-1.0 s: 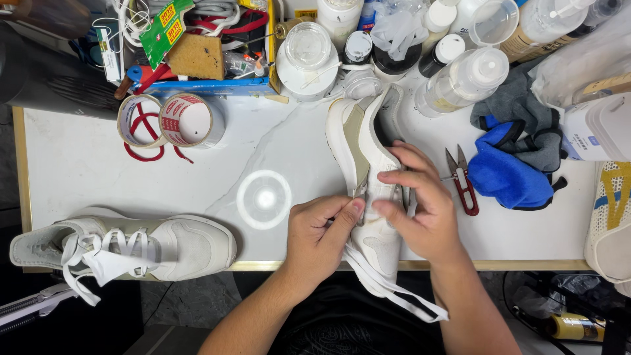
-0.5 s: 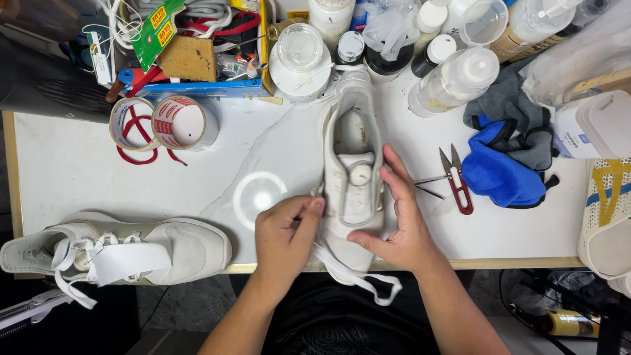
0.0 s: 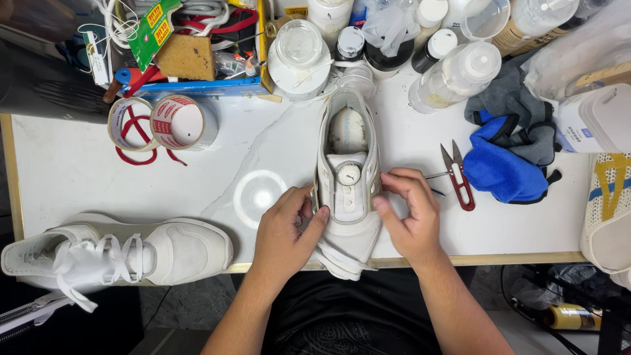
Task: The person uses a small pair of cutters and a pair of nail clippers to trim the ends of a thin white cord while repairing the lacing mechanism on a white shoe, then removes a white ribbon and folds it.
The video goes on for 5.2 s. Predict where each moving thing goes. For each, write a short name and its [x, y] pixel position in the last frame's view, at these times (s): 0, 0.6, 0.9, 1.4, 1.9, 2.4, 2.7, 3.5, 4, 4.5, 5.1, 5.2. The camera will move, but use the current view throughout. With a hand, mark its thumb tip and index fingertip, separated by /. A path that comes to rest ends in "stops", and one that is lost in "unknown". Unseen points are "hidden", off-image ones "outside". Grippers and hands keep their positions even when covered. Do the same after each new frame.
white sneaker with dial closure: [348, 181] [348, 183] [349, 183] [348, 183] [351, 179] [349, 176] [348, 174] [346, 168] stops
loose white flat shoelace: [337, 260] [337, 260] [337, 260] [337, 260] [337, 260] [337, 260] [309, 254] [266, 248] [304, 330] [230, 293] [295, 288] [301, 288]
left hand: [326, 211]/[320, 194] [317, 198]/[309, 210] [311, 198]/[313, 201] [324, 210]/[318, 193] [316, 188]/[312, 207] [316, 205]/[316, 202] [316, 199]/[313, 194] [198, 171]/[215, 167] [316, 262]/[312, 238] [251, 295]/[225, 279] [128, 282]/[50, 268] [122, 284]/[57, 268]
right hand: [379, 196]/[384, 175] [386, 196]/[392, 178] [403, 189]/[398, 184] [402, 188]/[396, 183] [399, 188]/[397, 182] [393, 187]/[396, 185] [395, 185]/[396, 182] [378, 181]/[390, 174] [316, 246]/[301, 230] [275, 231]/[258, 241] [325, 267]/[295, 252] [332, 276]/[297, 257]

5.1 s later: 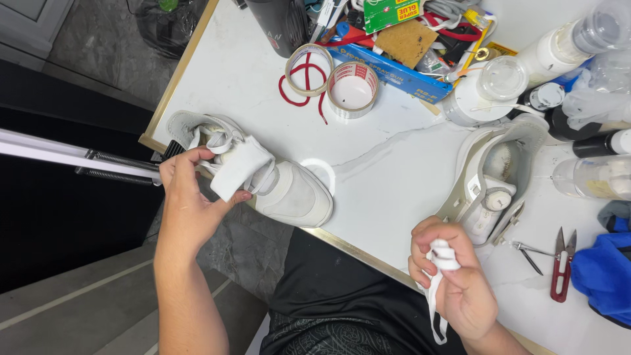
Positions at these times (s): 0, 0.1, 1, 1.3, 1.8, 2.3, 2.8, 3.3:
loose white flat shoelace: [440, 271] [442, 274] [465, 273] [473, 266] [462, 90] outside [545, 17] outside
left hand: [252, 197]/[207, 153] [247, 196]/[213, 156] [443, 288]/[449, 232] [468, 275]/[494, 238] [402, 69]/[396, 50] outside outside [567, 153]/[583, 99]
right hand: [449, 270]/[424, 242] [452, 281]/[422, 248] [481, 264]/[489, 254] [490, 256]/[492, 224] [487, 261]/[534, 221] [560, 270]/[574, 255] [613, 266]/[623, 258] outside

